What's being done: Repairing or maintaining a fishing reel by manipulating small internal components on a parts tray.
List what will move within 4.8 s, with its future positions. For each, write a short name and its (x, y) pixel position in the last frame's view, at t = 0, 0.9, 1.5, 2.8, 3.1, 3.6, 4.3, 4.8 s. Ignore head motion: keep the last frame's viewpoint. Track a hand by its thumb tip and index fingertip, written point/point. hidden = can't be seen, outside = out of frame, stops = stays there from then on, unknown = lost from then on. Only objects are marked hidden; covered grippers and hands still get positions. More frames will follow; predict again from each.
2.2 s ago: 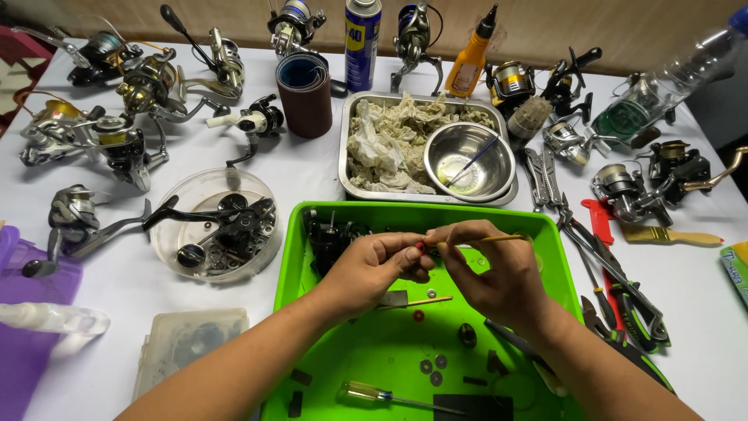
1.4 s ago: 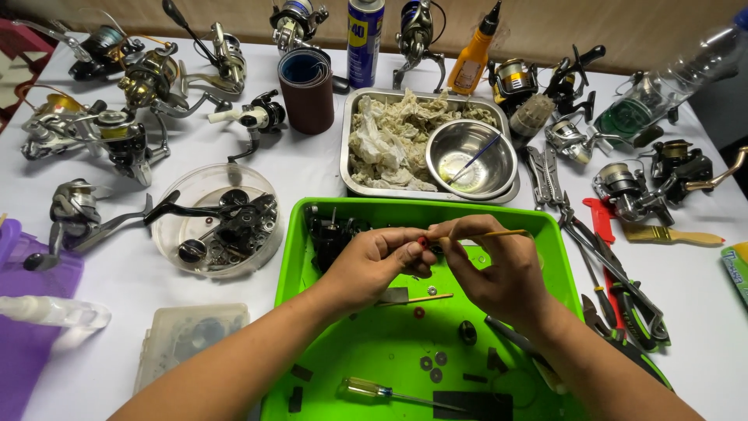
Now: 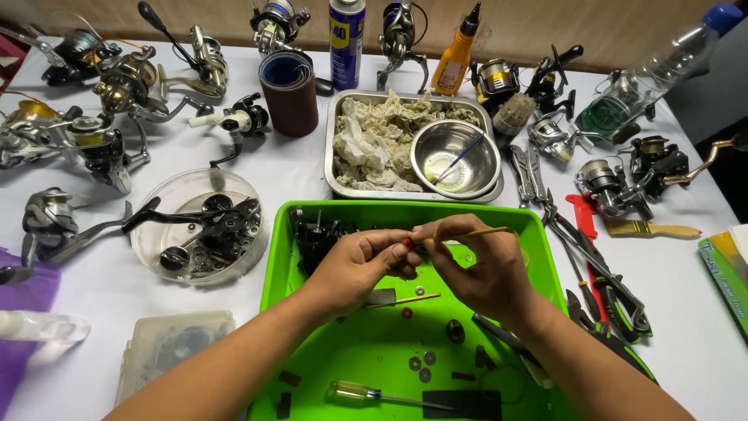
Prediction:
right hand: (426, 243)/(436, 242) (428, 241)/(435, 238) (429, 237)/(438, 227) (427, 239)/(430, 236) (426, 239)/(431, 234) (423, 239)/(430, 237) stops

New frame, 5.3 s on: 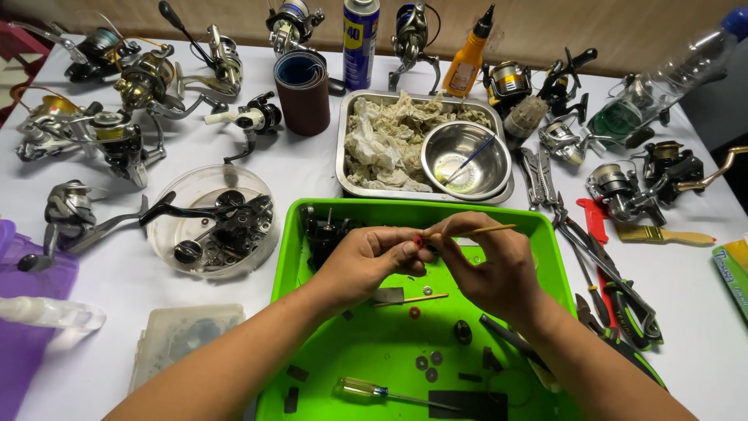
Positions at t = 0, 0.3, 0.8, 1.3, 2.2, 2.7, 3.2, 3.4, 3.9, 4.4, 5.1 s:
thin wooden-handled paintbrush: (469, 233) (469, 230) (469, 233) (467, 227) (486, 210) (483, 214) (473, 222) (471, 224) (471, 223) (477, 221) (470, 224)
right hand: (433, 240)/(441, 238) (436, 237)/(442, 239) (437, 237)/(444, 240) (436, 238)/(441, 236) (448, 225)/(457, 216) (445, 224)/(453, 216) (436, 232)/(445, 225) stops

